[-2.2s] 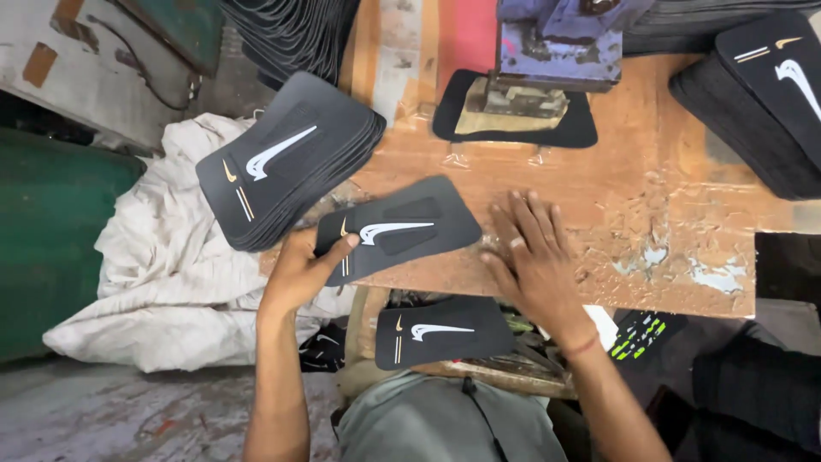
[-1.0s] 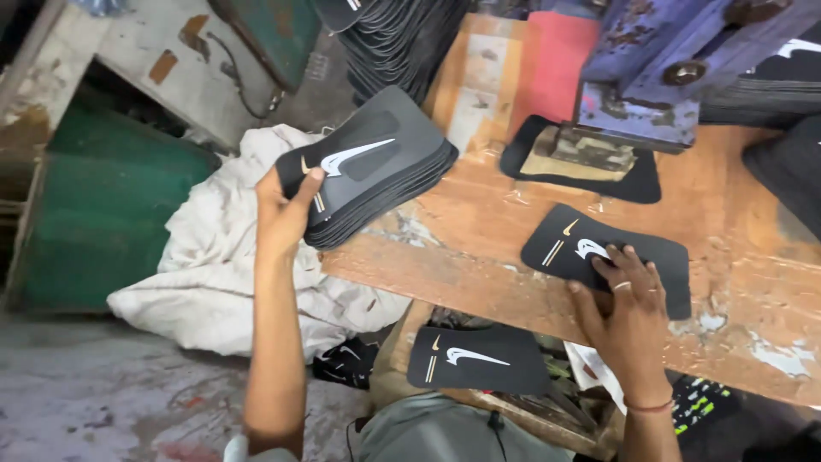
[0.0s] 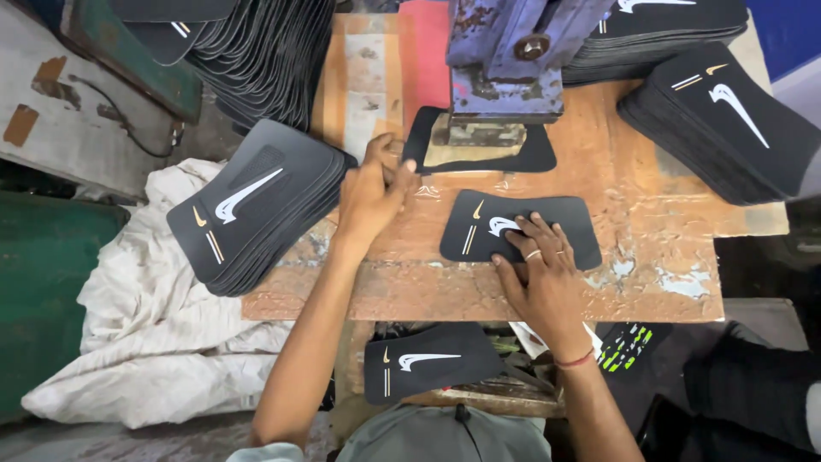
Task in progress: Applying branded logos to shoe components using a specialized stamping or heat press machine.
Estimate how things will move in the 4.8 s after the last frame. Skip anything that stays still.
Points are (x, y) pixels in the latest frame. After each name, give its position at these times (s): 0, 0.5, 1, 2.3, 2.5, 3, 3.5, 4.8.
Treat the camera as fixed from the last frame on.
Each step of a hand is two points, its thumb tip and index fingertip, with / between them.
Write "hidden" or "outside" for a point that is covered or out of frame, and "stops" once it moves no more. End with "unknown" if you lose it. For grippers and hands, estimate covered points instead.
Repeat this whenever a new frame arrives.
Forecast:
black shoe upper with white logo: (478, 146) (420, 207) (376, 252) (276, 187) (277, 191) (267, 188) stops
black shoe upper with white logo: (520, 231) (524, 231) (483, 137) (480, 149) (480, 149) (480, 149) (480, 149) (375, 254)
black shoe upper with white logo: (736, 115) (736, 115) (736, 115) (734, 113) (698, 142) (513, 228) (518, 224) (485, 135)
left hand: (410, 165)/(389, 135) (360, 237)/(354, 231) (332, 267)/(335, 261) (297, 249)/(238, 161) (300, 249)/(235, 164) (401, 249)/(394, 226) (398, 225)/(378, 195) (341, 266)/(341, 268)
right hand: (497, 261)/(510, 236) (461, 309)/(481, 249) (411, 210)/(428, 154) (657, 151)/(733, 99) (677, 164)/(681, 148) (478, 264)/(494, 236) (480, 261)/(495, 233) (415, 209)/(434, 155)

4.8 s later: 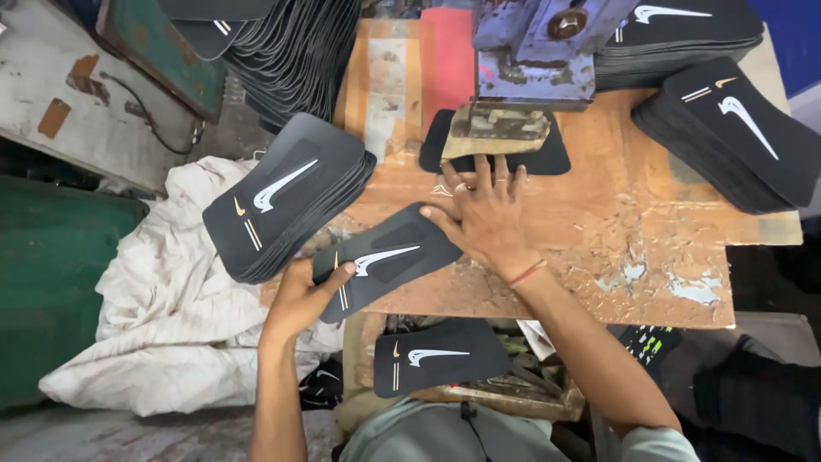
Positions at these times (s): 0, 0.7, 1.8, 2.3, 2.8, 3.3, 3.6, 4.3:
black shoe upper with white logo: (385, 261) (387, 264) (282, 193) stops
black shoe upper with white logo: (495, 145) (494, 155) (494, 155) (494, 155) (491, 153) (391, 244) (385, 265) (382, 265)
black shoe upper with white logo: (745, 128) (745, 128) (538, 242) (539, 240) (531, 242) (531, 232) (494, 146) (491, 153)
left hand: (351, 272)/(351, 274) (349, 272)/(347, 275) (411, 242)/(407, 225) (403, 240)/(402, 229) (422, 165)/(409, 153) (334, 289)/(330, 286) (343, 275)/(347, 268) (342, 277)/(344, 275)
right hand: (424, 216)/(444, 164) (476, 287)/(482, 243) (501, 273)/(519, 235) (503, 265)/(518, 232) (497, 270)/(512, 237) (467, 317)/(482, 255) (426, 216)/(444, 159) (471, 290)/(481, 242)

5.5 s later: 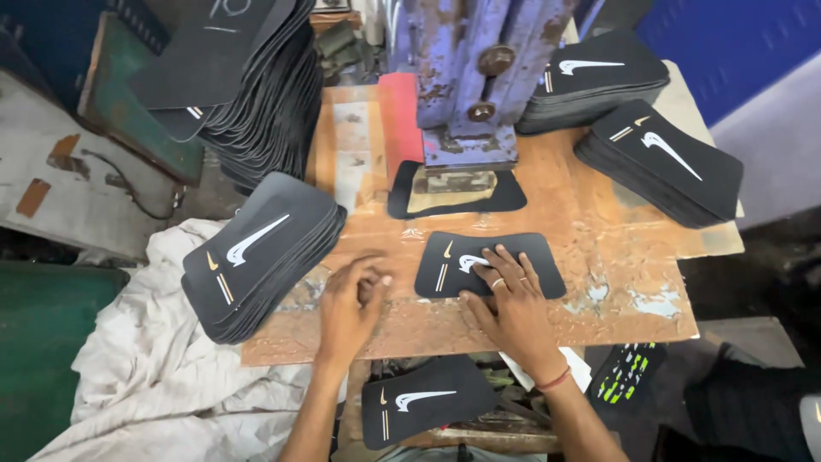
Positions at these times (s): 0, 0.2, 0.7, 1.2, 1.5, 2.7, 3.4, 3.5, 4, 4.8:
black shoe upper with white logo: (457, 194) (457, 194) (457, 194) (464, 192) (375, 277) (262, 242) (270, 247) (266, 244) (256, 250) (256, 250)
black shoe upper with white logo: (490, 264) (491, 264) (490, 263) (490, 271) (495, 265) (454, 198) (454, 198) (454, 198) (454, 198) (458, 190)
black shoe upper with white logo: (670, 155) (670, 155) (670, 155) (670, 155) (670, 155) (670, 155) (642, 176) (575, 247) (483, 266) (484, 267)
left hand: (386, 281)/(380, 259) (386, 279)/(378, 259) (385, 261)/(367, 234) (405, 196)/(399, 207) (334, 313)/(330, 304) (230, 258)/(202, 232) (289, 298)/(235, 228) (288, 296)/(230, 227) (393, 276)/(381, 250) (399, 198)/(388, 190)
right hand: (465, 297)/(478, 269) (470, 298)/(480, 266) (470, 296)/(481, 266) (454, 313)/(465, 270) (442, 342)/(453, 282) (459, 325)/(461, 290) (636, 205)/(647, 182) (580, 261)/(578, 238) (472, 295)/(480, 278) (469, 297)/(475, 274)

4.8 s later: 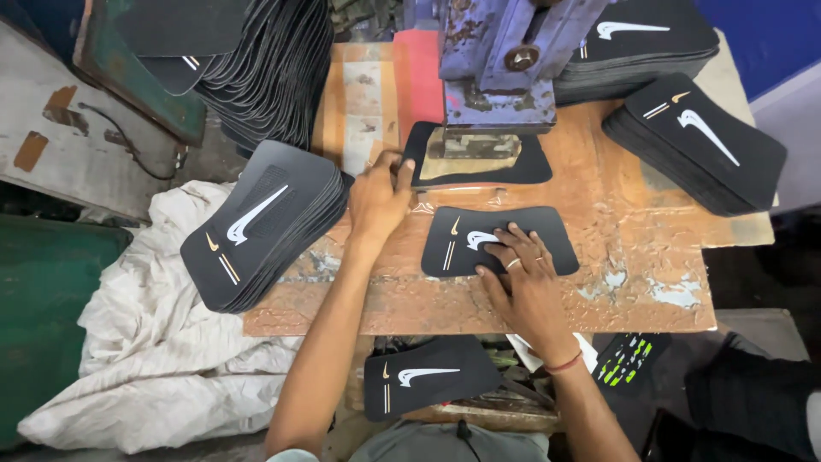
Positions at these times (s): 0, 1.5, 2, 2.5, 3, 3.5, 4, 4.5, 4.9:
black shoe upper with white logo: (476, 158) (374, 269) (264, 201) stops
black shoe upper with white logo: (500, 241) (474, 161) (474, 161) (474, 161) (474, 161) (474, 161) (479, 171) (365, 272) (366, 270)
black shoe upper with white logo: (707, 137) (707, 137) (707, 137) (514, 246) (502, 242) (503, 240) (502, 244) (480, 156) (473, 163)
left hand: (412, 163)/(400, 155) (334, 282)/(335, 280) (216, 222)/(202, 200) (365, 249)/(359, 226) (393, 250)/(389, 232) (400, 224)/(378, 188) (417, 175)/(410, 170) (328, 285)/(327, 282) (334, 280)/(335, 275)
right hand: (481, 272)/(489, 249) (472, 293)/(478, 254) (618, 198)/(653, 165) (495, 282)/(507, 244) (482, 271)/(493, 240) (481, 269)/(493, 238) (446, 312)/(461, 259) (420, 225)/(431, 170) (431, 246)/(436, 190)

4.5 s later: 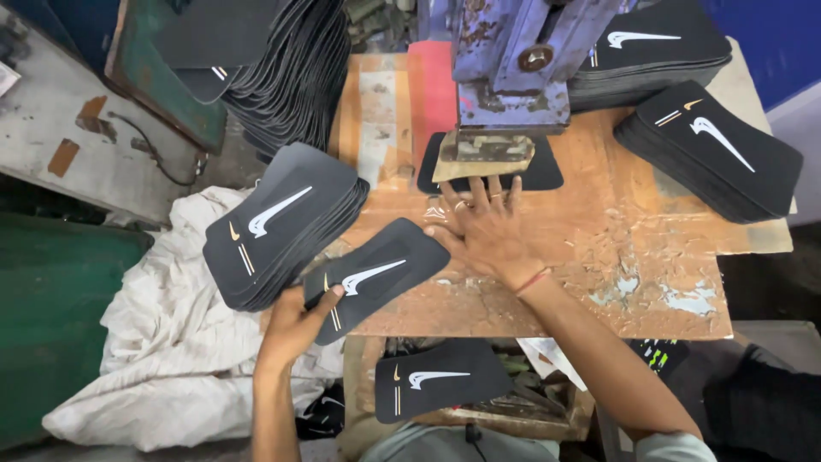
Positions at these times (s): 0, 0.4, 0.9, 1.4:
black shoe upper with white logo: (376, 276) (376, 274) (383, 280) (263, 221)
left hand: (338, 290)/(336, 287) (344, 284)/(344, 280) (353, 292)/(351, 291) (245, 237)/(217, 201)
right hand: (429, 232)/(441, 178) (441, 252)/(446, 197) (482, 298)/(487, 262) (672, 180)/(748, 137)

